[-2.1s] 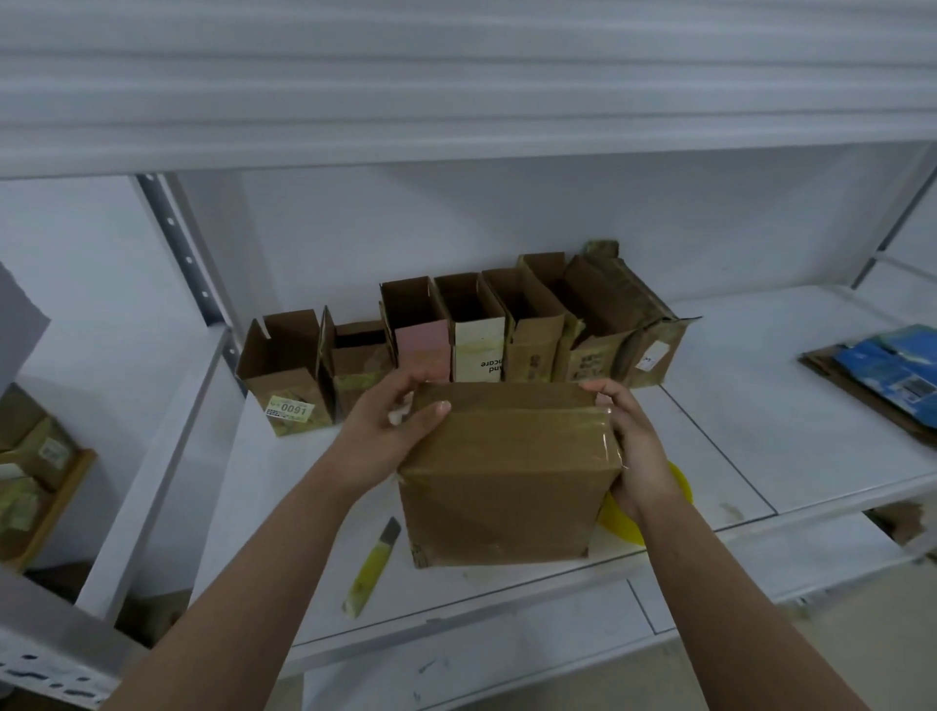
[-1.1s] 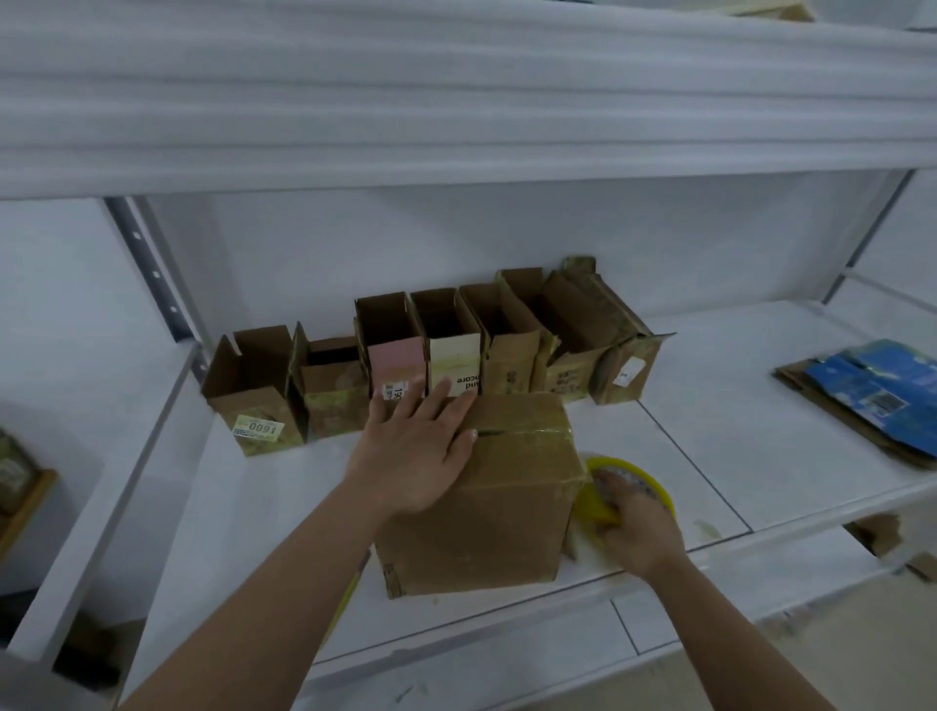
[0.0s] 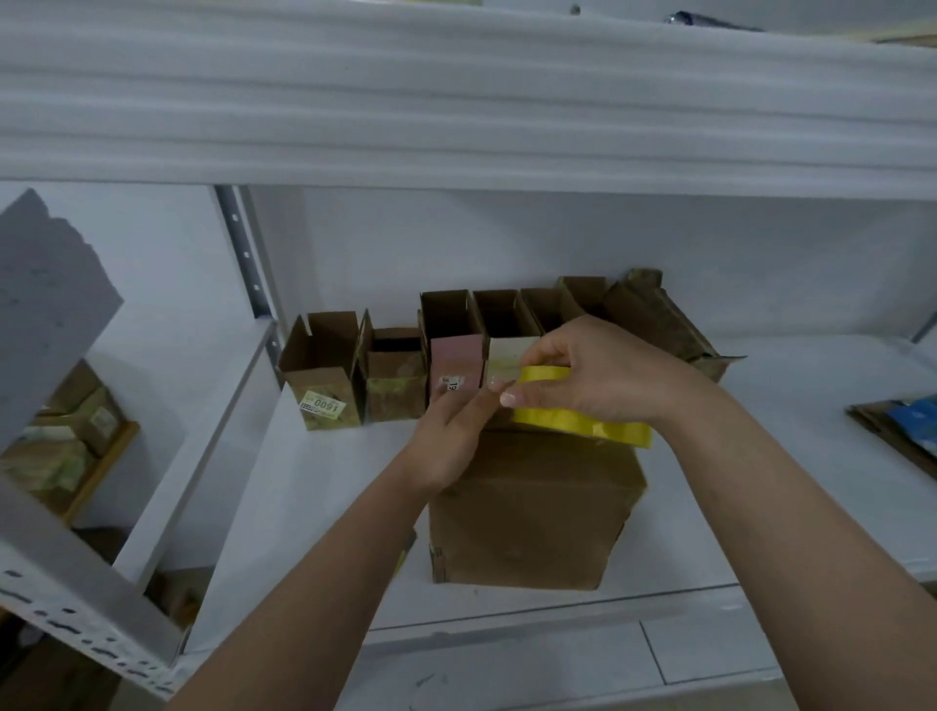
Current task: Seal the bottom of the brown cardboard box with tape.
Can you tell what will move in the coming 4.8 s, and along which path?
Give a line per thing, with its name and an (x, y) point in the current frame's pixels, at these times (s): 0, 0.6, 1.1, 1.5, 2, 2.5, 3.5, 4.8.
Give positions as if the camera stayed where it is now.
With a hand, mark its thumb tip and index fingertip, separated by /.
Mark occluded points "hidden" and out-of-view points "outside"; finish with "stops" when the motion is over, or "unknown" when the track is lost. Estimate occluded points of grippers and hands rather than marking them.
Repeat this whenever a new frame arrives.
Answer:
brown cardboard box: (533, 501) (544, 501) (544, 501) (544, 501) (547, 501) (546, 499) (555, 507) (532, 500)
yellow roll of packing tape: (581, 406) (572, 378) (598, 396) (573, 406) (570, 408) (570, 408) (772, 459) (700, 528)
left hand: (495, 373)/(523, 392) (476, 364)/(496, 355) (423, 375)/(465, 379) (412, 403)/(441, 396) (451, 446)/(487, 455) (536, 457)/(496, 354) (550, 505)/(519, 375) (411, 544)/(402, 546)
right hand: (493, 396)/(506, 366) (568, 332)/(550, 345) (518, 359)/(556, 380) (480, 380)/(527, 377) (486, 365)/(500, 364) (481, 356)/(498, 367) (653, 389)/(743, 411) (633, 445)/(688, 486)

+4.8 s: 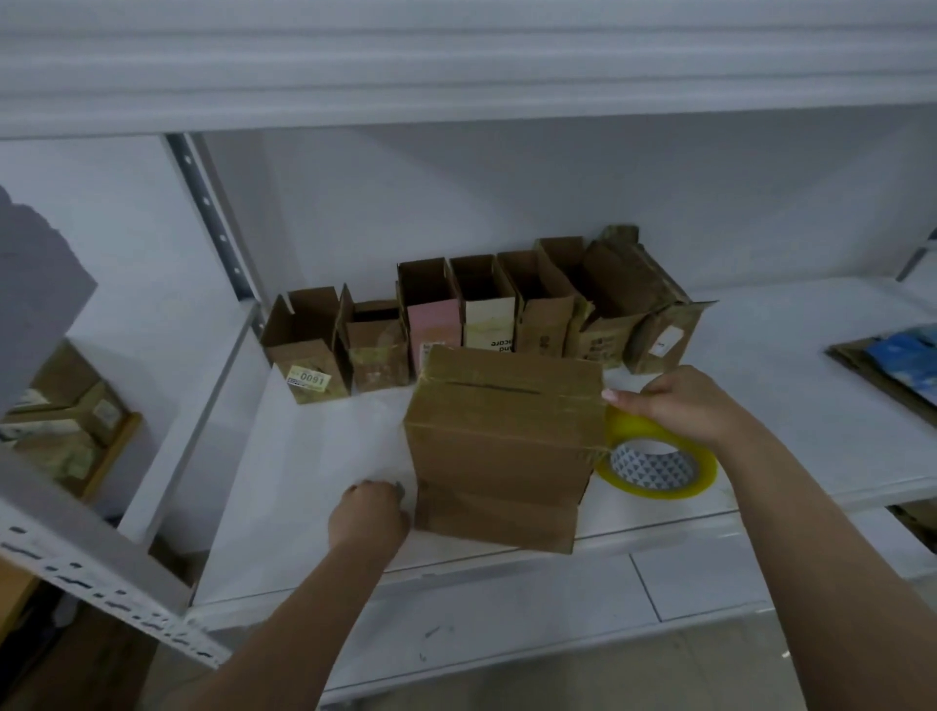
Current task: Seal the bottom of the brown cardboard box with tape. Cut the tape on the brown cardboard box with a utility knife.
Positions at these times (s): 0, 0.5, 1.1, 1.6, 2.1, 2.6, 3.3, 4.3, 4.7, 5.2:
brown cardboard box: (505, 447) (505, 447) (503, 437) (509, 429) (507, 429) (511, 430) (521, 419) (550, 413) stops
yellow roll of packing tape: (654, 456) (652, 456) (633, 467) (672, 486) (670, 486) (672, 522) (648, 518) (651, 432) (690, 446) (662, 505)
yellow utility knife: hidden (348, 406) (568, 377) (577, 363) (610, 401) (570, 347) (559, 429) (586, 307) (502, 315) (479, 400)
left hand: (398, 498)/(391, 502) (347, 404)/(347, 427) (566, 378)/(570, 406) (576, 371)/(570, 405) (612, 399)/(578, 417) (569, 352)/(567, 377) (534, 459)/(574, 428) (635, 329)/(601, 351) (544, 321)/(525, 352) (500, 391)/(480, 420)
right hand: (597, 389)/(650, 423) (596, 390)/(646, 426) (614, 437)/(612, 445) (619, 422)/(626, 432) (629, 412)/(623, 424) (644, 445)/(640, 458) (637, 437)/(634, 451) (626, 339)/(620, 322) (671, 363)/(647, 369) (599, 416)/(636, 449)

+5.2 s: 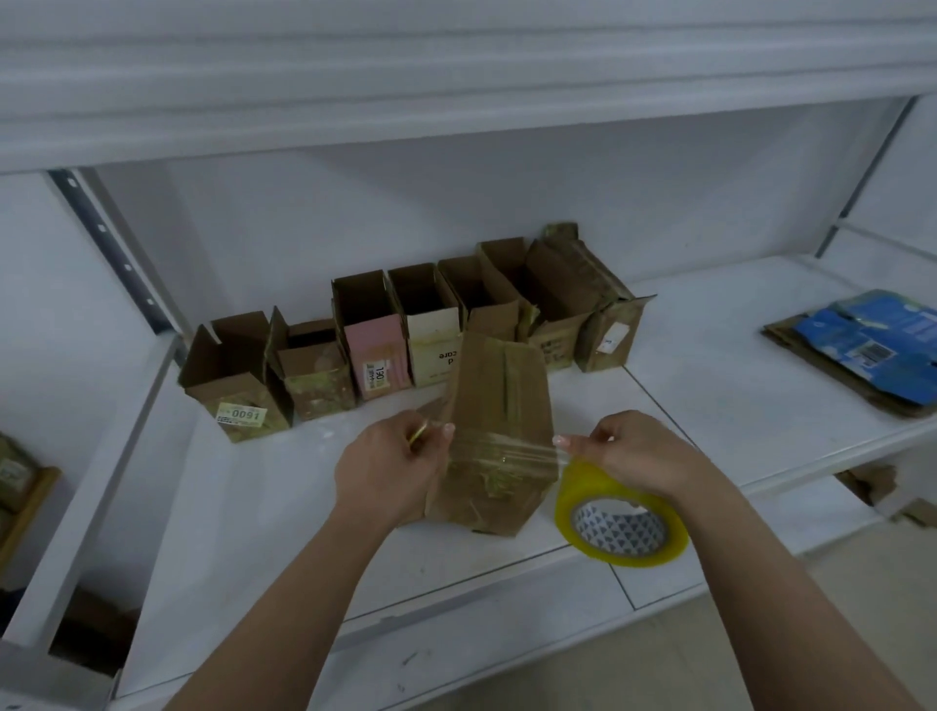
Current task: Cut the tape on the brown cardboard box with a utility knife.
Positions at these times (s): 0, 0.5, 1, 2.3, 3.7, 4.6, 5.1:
brown cardboard box: (490, 434) (462, 436) (464, 436) (482, 430) (495, 435) (499, 432) (463, 454)
yellow roll of packing tape: (619, 515) (576, 516) (577, 517) (622, 523) (611, 503) (593, 522) (665, 480)
yellow utility knife: (417, 434) (381, 461) (401, 475) (534, 444) (397, 392) (539, 349) (468, 429)
left hand: (445, 415)/(425, 448) (419, 443)/(408, 484) (417, 458)/(418, 503) (533, 435)/(517, 480) (420, 392)/(411, 415) (584, 385)/(517, 341) (459, 481)/(510, 402)
right hand: (549, 430)/(590, 457) (505, 444)/(532, 466) (508, 444)/(550, 474) (576, 466)/(560, 469) (577, 423)/(565, 428) (562, 447)/(550, 454) (652, 396)/(634, 398)

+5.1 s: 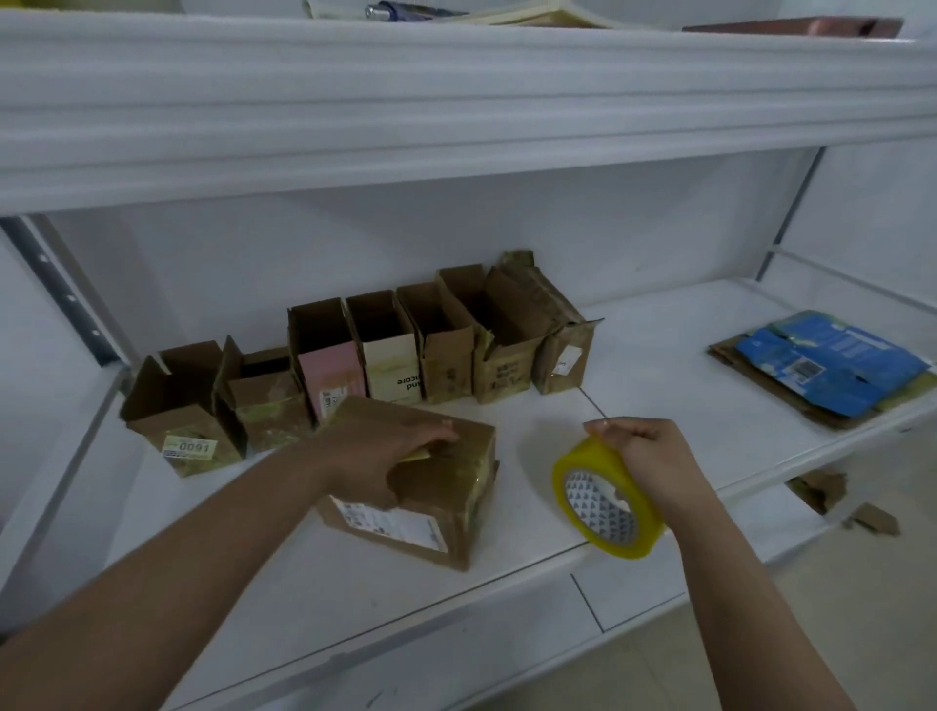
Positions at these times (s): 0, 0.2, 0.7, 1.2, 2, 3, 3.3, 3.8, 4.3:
brown cardboard box: (410, 481) (394, 480) (397, 477) (387, 474) (387, 474) (387, 474) (392, 467) (382, 461) (400, 470)
yellow roll of packing tape: (606, 498) (577, 497) (548, 521) (530, 511) (544, 504) (506, 540) (506, 540) (488, 554) (533, 563)
yellow utility knife: (417, 454) (455, 426) (383, 475) (332, 435) (251, 420) (313, 518) (318, 535) (436, 462) (456, 470)
left hand: (408, 508)/(459, 426) (482, 477)/(452, 415) (389, 511)/(425, 434) (375, 414)/(386, 394) (331, 417)/(317, 445) (343, 496)/(348, 542) (345, 510)/(344, 557) (454, 445)/(453, 490) (458, 464)/(446, 501)
right hand: (592, 417)/(576, 419) (567, 418)/(549, 420) (522, 438)/(509, 441) (500, 425)/(479, 424) (508, 422)/(499, 414) (469, 494)/(477, 494) (467, 494)/(478, 495) (453, 501)/(459, 507) (476, 508)/(476, 519)

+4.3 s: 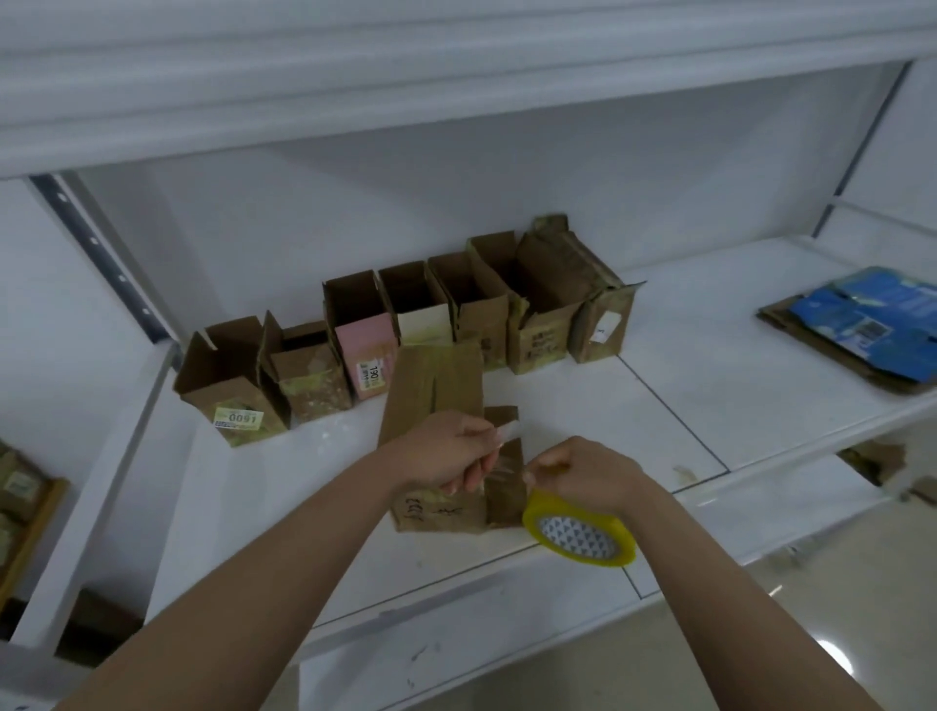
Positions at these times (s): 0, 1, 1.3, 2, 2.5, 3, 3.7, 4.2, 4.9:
brown cardboard box: (444, 435) (457, 430) (456, 429) (440, 424) (440, 424) (440, 424) (420, 433) (418, 434) (411, 436)
yellow roll of packing tape: (578, 528) (605, 552) (599, 535) (595, 488) (616, 445) (640, 436) stops
yellow utility knife: (499, 435) (488, 421) (492, 416) (525, 416) (553, 436) (350, 388) (304, 521) stops
left hand: (499, 430)/(489, 467) (506, 440)/(479, 445) (509, 453)/(488, 437) (570, 430)/(562, 455) (598, 451)/(591, 450) (375, 379)/(378, 383) (391, 433)/(403, 413) (413, 468)/(403, 436) (390, 470)/(385, 466)
right hand: (518, 474)/(517, 485) (557, 477)/(558, 480) (558, 451)/(554, 460) (575, 413)/(565, 430) (610, 408)/(614, 391) (584, 447)/(612, 416) (451, 443)/(455, 423) (454, 485)/(459, 436) (440, 472)/(454, 422)

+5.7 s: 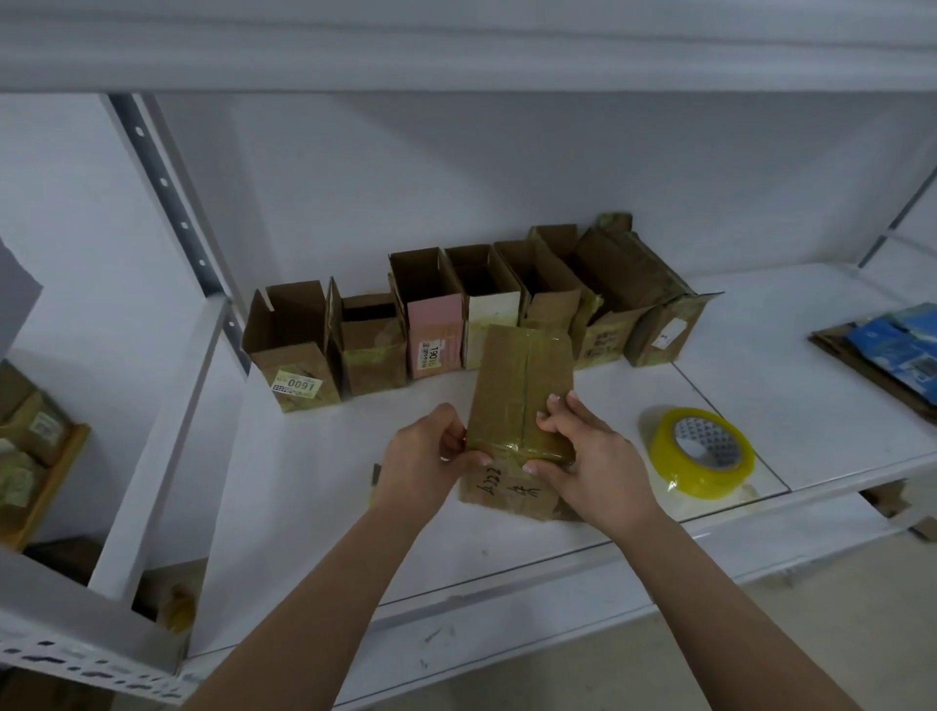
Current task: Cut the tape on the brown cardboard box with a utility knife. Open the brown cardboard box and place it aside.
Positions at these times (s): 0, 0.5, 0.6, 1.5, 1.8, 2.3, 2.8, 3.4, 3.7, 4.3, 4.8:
brown cardboard box: (520, 421) (531, 421) (534, 421) (541, 424) (539, 421) (544, 424) (515, 420) (569, 475) (585, 429) (547, 436) (594, 439)
left hand: (489, 458)/(462, 445) (533, 449)/(530, 384) (534, 449)/(532, 383) (534, 454)/(530, 389) (534, 455)/(529, 391) (580, 393)/(522, 373) (534, 391)/(469, 336) (538, 452)/(563, 381) (554, 371)/(563, 354) (538, 474)/(513, 400) (571, 467)/(539, 449)
right hand: (523, 462)/(535, 415) (545, 465)/(558, 402) (537, 475)/(576, 419) (568, 466)/(579, 464) (551, 482)/(589, 476) (612, 427)/(612, 442) (601, 430)/(596, 436) (576, 477)/(594, 357) (571, 381)/(593, 363) (548, 480)/(547, 394) (603, 472)/(615, 399)

